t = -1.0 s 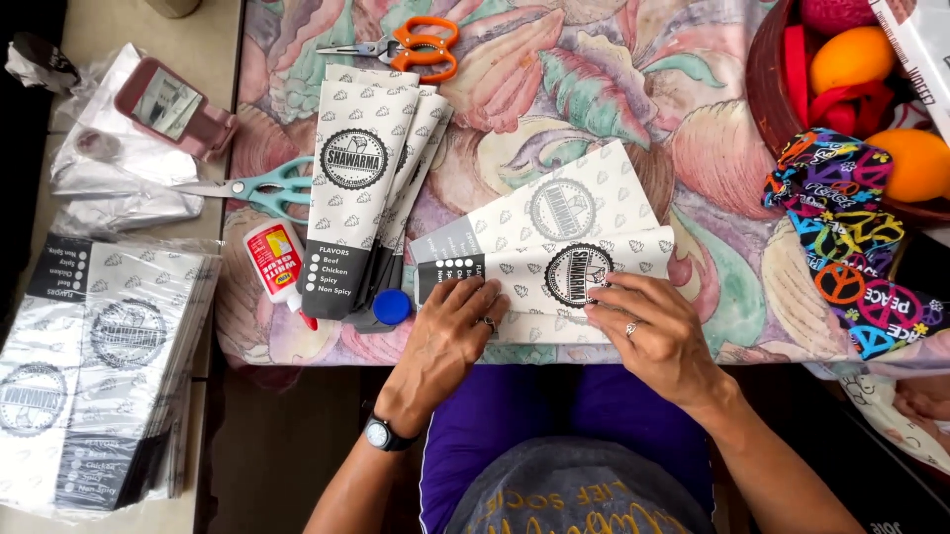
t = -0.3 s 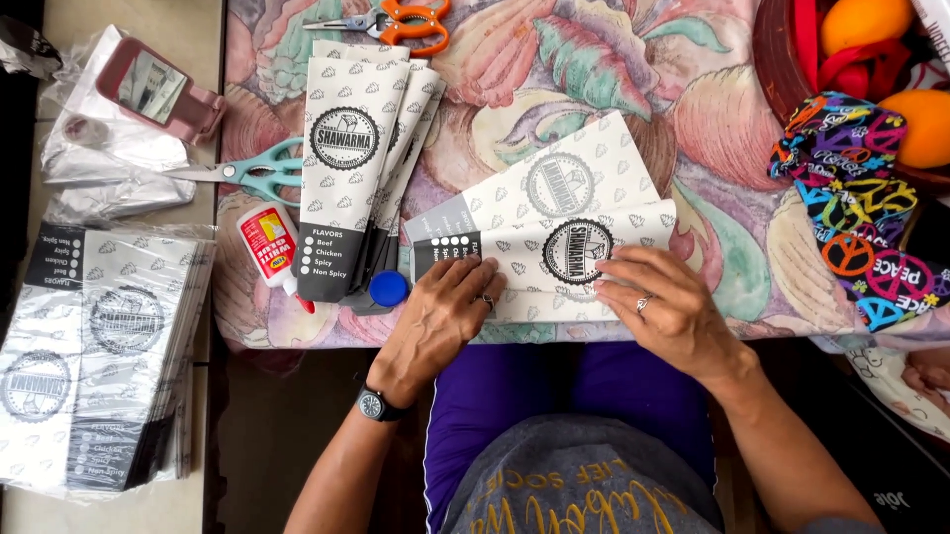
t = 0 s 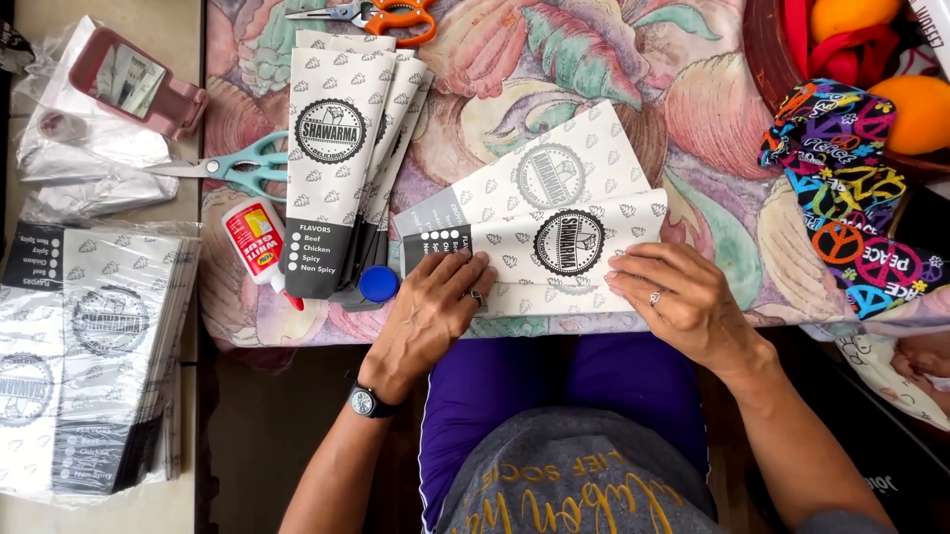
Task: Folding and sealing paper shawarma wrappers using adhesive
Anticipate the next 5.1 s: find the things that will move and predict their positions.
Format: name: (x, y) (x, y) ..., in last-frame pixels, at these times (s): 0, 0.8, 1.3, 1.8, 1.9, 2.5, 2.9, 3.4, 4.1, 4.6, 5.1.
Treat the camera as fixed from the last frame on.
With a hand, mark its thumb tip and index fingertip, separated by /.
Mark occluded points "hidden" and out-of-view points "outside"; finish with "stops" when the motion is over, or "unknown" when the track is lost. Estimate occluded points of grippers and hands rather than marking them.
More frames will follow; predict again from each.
blue bottle cap: (378, 285) (378, 285) (378, 285) (378, 285) (378, 285) (378, 285) (378, 285) (480, 232) (547, 198) (483, 220) (624, 185)
left hand: (480, 277)/(486, 278) (482, 274)/(491, 273) (490, 272)/(484, 277) (485, 271)/(489, 276) (484, 270)/(488, 276) (511, 294)/(507, 270) (541, 326)/(514, 297) (528, 314)/(514, 281) (529, 311)/(514, 278) (524, 306)/(512, 274) (492, 300)/(508, 268)
right hand: (620, 280)/(614, 281) (617, 276)/(613, 272) (617, 274)/(611, 270) (612, 274)/(608, 272) (611, 283)/(606, 281) (619, 284)/(616, 283) (412, 296)/(407, 282) (471, 254)/(463, 250) (546, 220)/(534, 215) (484, 238)/(472, 233) (613, 202)/(604, 191)

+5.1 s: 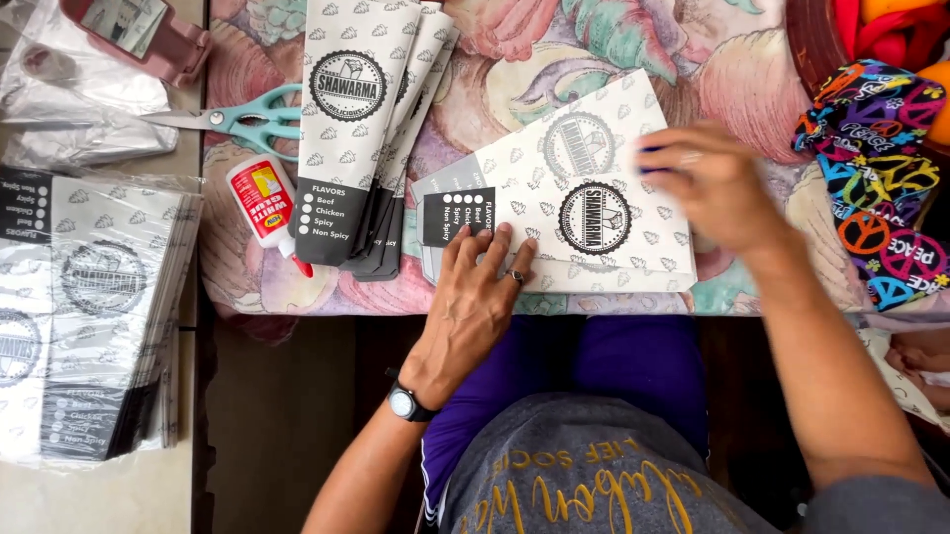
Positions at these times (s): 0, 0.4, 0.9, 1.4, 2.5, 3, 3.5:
folded shawarma paper wrapper: (564, 218) (569, 218) (568, 216) (565, 216) (567, 213) (568, 218) (532, 133)
blue bottle cap: (655, 159) (732, 182) (732, 182) (732, 182) (413, 203) (743, 174) (741, 180)
left hand: (510, 273)/(530, 241) (494, 252)/(516, 243) (447, 252)/(460, 233) (472, 260)/(491, 239) (511, 285)/(526, 247) (474, 260)/(530, 239) (416, 195)/(449, 169)
right hand: (640, 177)/(633, 164) (687, 231)/(687, 224) (651, 259)/(650, 260) (652, 266)/(648, 264) (415, 213)/(406, 208) (722, 175)/(730, 167) (720, 184)/(732, 167)

